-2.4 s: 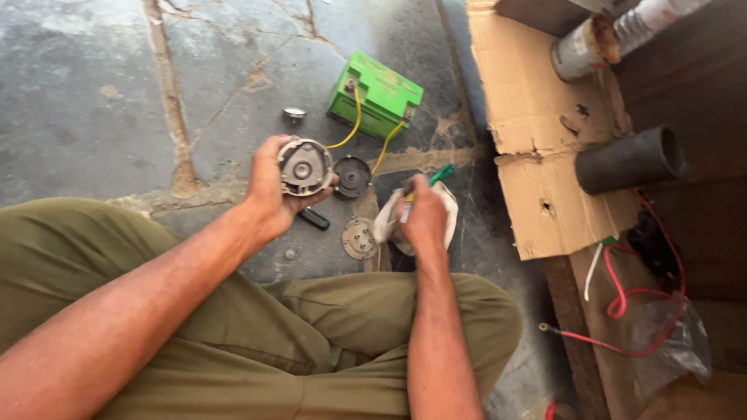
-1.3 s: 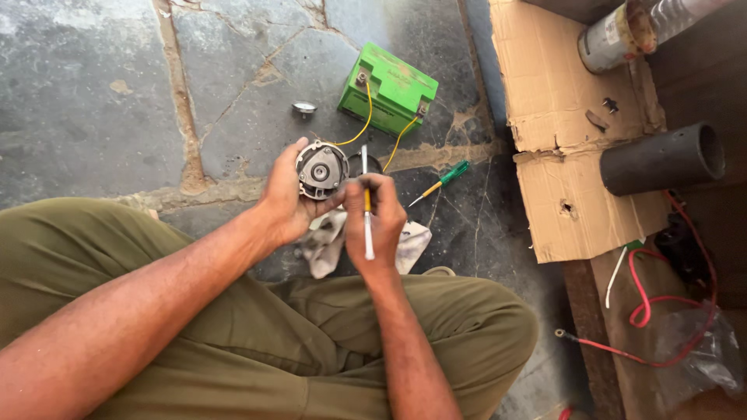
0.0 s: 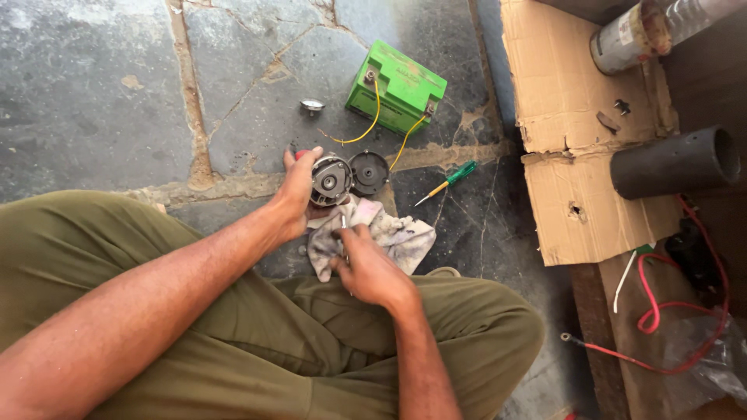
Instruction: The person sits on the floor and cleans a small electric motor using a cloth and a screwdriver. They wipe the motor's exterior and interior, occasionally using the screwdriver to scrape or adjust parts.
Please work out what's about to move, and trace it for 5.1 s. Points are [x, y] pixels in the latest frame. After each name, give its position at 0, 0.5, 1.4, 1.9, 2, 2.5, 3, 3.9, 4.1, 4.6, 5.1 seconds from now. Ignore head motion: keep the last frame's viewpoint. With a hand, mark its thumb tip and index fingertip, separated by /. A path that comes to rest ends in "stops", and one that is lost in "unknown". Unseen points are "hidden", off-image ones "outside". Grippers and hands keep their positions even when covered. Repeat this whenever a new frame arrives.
red motor with metal end plate: [326, 177] [314, 161] [311, 143] [317, 156] [314, 149] [328, 140] [320, 138] [322, 152] [324, 152] [331, 149] [321, 152]
stained white cloth: [376, 233] [357, 234] [374, 233] [376, 239] [374, 237] [381, 235] [375, 230] [333, 225] [333, 227] [342, 228] [345, 225]
yellow-handled screwdriver: [344, 233] [358, 220] [336, 204] [332, 214] [327, 212] [340, 206] [340, 205] [373, 213] [376, 216] [383, 222] [391, 228]
left hand: [319, 151]/[302, 151] [294, 133]/[323, 147] [320, 145]/[273, 115] [317, 146]/[301, 129] [315, 143]/[291, 127] [346, 155]/[336, 140] [336, 145]/[335, 144] [305, 128]/[339, 138] [320, 138]/[333, 141] [338, 158]/[302, 124] [304, 128]/[341, 136]
right hand: [332, 263]/[334, 231] [362, 235]/[359, 215] [336, 231]/[333, 199] [334, 213]/[329, 210] [328, 211]/[317, 218] [340, 212]/[343, 201] [339, 210]/[346, 203] [356, 199]/[362, 190] [352, 208]/[356, 199] [351, 211]/[358, 207] [391, 199]/[378, 209]

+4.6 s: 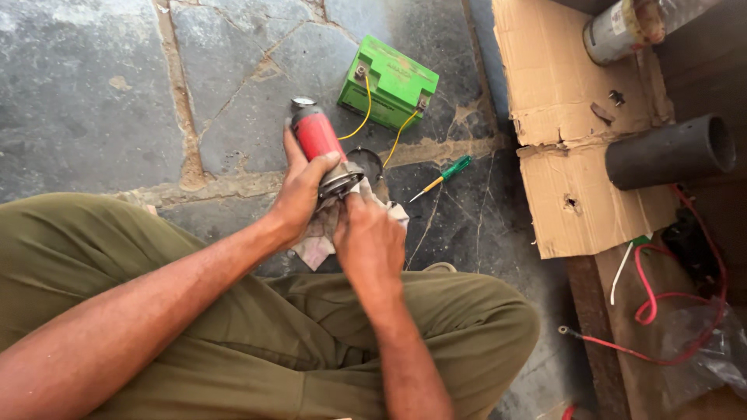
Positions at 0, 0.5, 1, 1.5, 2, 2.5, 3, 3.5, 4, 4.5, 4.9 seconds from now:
red motor with metal end plate: [323, 147] [312, 149] [301, 145] [302, 141] [294, 131] [297, 138] [292, 139] [302, 147] stops
stained white cloth: [336, 225] [340, 222] [570, 264] [494, 230] stops
yellow-handled screwdriver: [377, 218] [384, 224] [445, 226] [490, 227] [409, 186] [382, 175] [426, 185] [350, 200] [345, 213] [323, 220] [314, 220]
left hand: [330, 155]/[294, 122] [295, 126]/[332, 133] [280, 120]/[317, 121] [280, 119]/[315, 119] [268, 96]/[305, 107] [273, 106]/[306, 118] [269, 108]/[302, 119] [283, 117]/[311, 130] stops
right hand: [345, 208]/[351, 204] [384, 196]/[372, 205] [676, 294]/[636, 294] [508, 210]/[501, 200] [418, 188]/[417, 150] [404, 199]/[401, 153] [417, 184]/[415, 160] [337, 193]/[331, 174] [328, 199]/[322, 190] [310, 203]/[311, 183] [304, 205]/[302, 180]

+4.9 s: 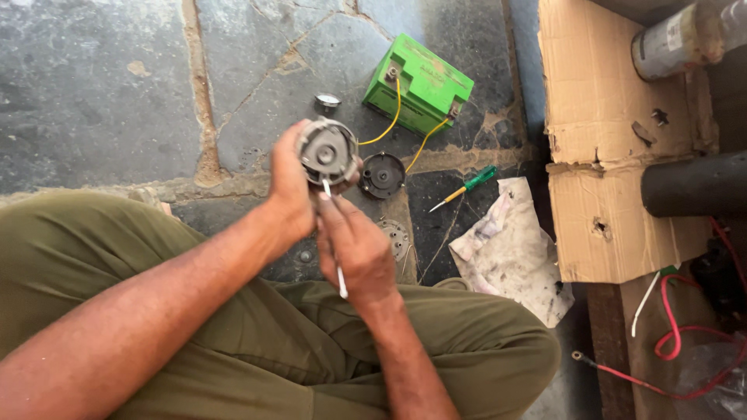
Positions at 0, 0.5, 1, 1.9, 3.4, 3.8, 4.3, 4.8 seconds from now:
red motor with metal end plate: [327, 152] [320, 146] [309, 131] [295, 155] stops
yellow-handled screwdriver: [334, 238] [337, 236] [476, 215] [484, 207] [435, 183] [403, 190] [412, 194] [424, 183]
round black motor housing: [382, 176] [382, 176] [382, 176] [382, 176] [374, 156] [375, 156] [378, 157] [383, 154]
left hand: [303, 120]/[340, 133] [298, 117]/[332, 128] [324, 146]/[266, 93] [366, 198]/[347, 163] [361, 113]/[394, 136] [357, 114]/[387, 138] [360, 116]/[390, 138] [364, 125]/[391, 137]
right hand: [324, 220]/[324, 194] [326, 218]/[327, 197] [472, 188]/[464, 180] [487, 186]/[476, 177] [406, 171]/[426, 152] [389, 172]/[404, 155] [397, 174]/[417, 163] [404, 166]/[433, 150]

